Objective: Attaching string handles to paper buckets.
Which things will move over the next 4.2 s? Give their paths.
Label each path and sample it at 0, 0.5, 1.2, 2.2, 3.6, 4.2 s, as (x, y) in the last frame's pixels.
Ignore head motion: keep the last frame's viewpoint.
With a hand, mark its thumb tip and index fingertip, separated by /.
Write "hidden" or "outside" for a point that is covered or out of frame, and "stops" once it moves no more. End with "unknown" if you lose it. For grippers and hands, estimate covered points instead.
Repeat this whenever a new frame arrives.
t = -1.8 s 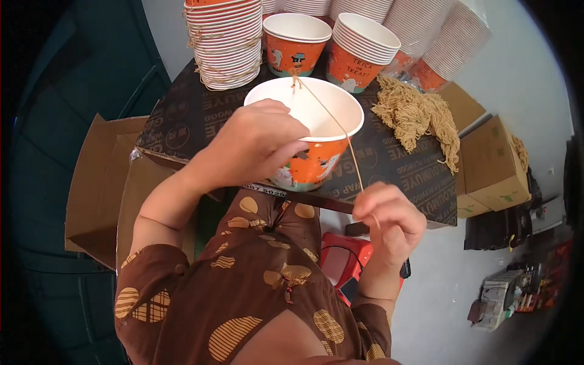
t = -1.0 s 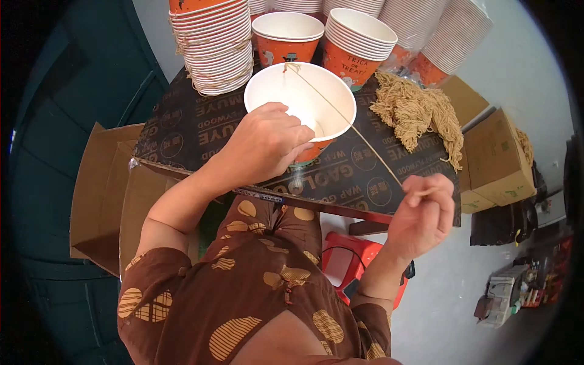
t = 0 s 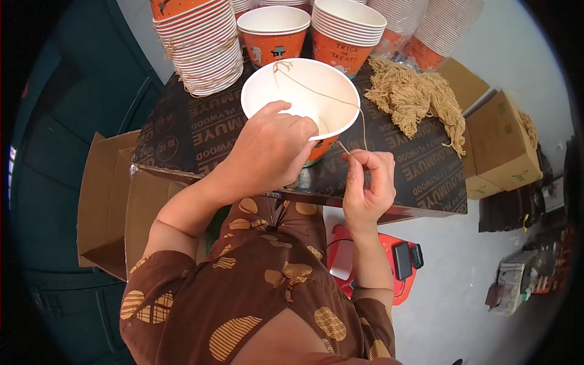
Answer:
orange Halloween paper bucket: (301, 108) (302, 111) (304, 116) (308, 117) (315, 122) (314, 119)
tan twine string: (351, 104) (353, 106) (349, 109) (369, 112) (348, 154) (350, 143)
right hand: (348, 157)/(353, 158) (342, 157)/(349, 157) (338, 154)/(344, 153) (354, 163)/(359, 158) (361, 174)/(355, 116) (386, 138)/(387, 135)

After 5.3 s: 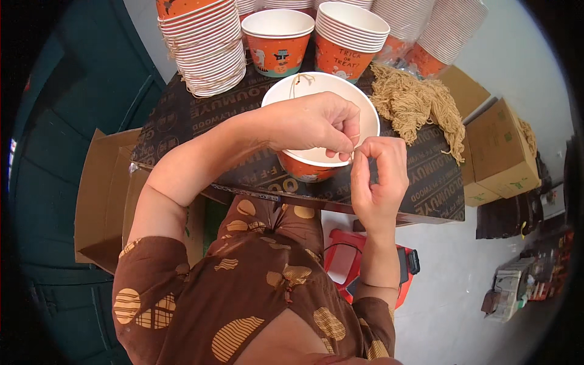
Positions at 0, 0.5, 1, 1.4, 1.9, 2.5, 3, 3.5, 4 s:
left hand: (350, 154)/(350, 148) (351, 151)/(350, 145) (353, 153)/(347, 147) (352, 155)/(347, 149) (349, 154)/(346, 146) (335, 155)/(336, 145) (332, 156)/(330, 150) (333, 159)/(334, 153) (335, 150)/(334, 146)
right hand: (356, 154)/(361, 152) (353, 160)/(357, 157) (351, 158)/(356, 154) (354, 158)/(360, 156) (346, 162)/(352, 155) (361, 154)/(358, 147) (349, 155)/(347, 143) (347, 159)/(344, 146) (350, 154)/(352, 149)

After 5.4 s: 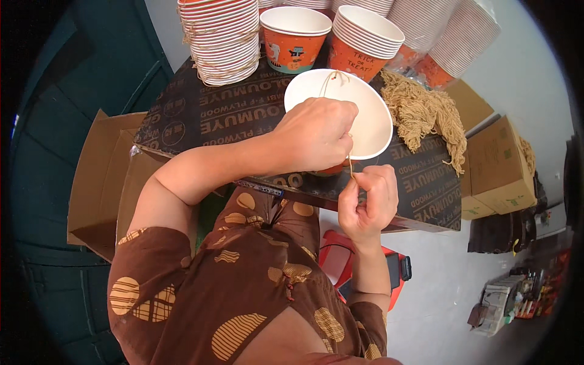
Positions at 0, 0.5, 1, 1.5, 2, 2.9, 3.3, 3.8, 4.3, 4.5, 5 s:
tan twine string: (349, 161) (346, 145) (339, 149) (339, 140) (344, 150) (337, 152) (342, 143) (343, 143) (342, 157) (342, 159) (332, 117)
left hand: (339, 136)/(334, 133) (333, 137)/(330, 136) (329, 148)/(323, 144) (320, 141)/(320, 141) (324, 141)/(323, 140) (327, 151)/(331, 149) (319, 150)/(331, 151) (321, 152)/(334, 152) (329, 149)/(338, 148) (332, 152)/(339, 148) (335, 174)/(331, 165)
right hand: (351, 179)/(355, 176) (360, 163)/(363, 157) (348, 160)/(351, 161) (354, 163)/(350, 158) (340, 173)/(355, 168) (344, 160)/(350, 158) (343, 156)/(349, 153) (345, 158)/(354, 154) (348, 164)/(350, 160) stops

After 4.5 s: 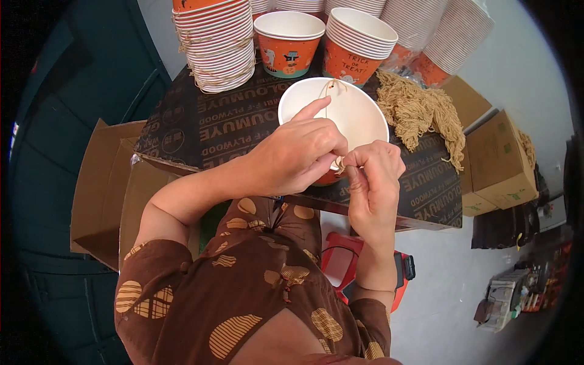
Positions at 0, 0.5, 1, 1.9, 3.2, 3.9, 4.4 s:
orange Halloween paper bucket: (333, 129) (333, 129) (334, 128) (335, 129) (336, 132) (158, 49) (194, 54)
tan twine string: (339, 161) (328, 120) (328, 113) (341, 138) (308, 109) (91, 86) hidden
left hand: (329, 155)/(336, 151) (333, 176)/(328, 167) (332, 170)/(332, 160) (332, 168)/(333, 164) (274, 119)/(304, 111) (130, 114)/(139, 107) (177, 114)/(190, 115)
right hand: (346, 166)/(347, 163) (345, 163)/(347, 164) (349, 163)/(350, 164) (371, 158)/(370, 148) (404, 154)/(407, 133) (402, 175)/(395, 166) (397, 178)/(391, 171)

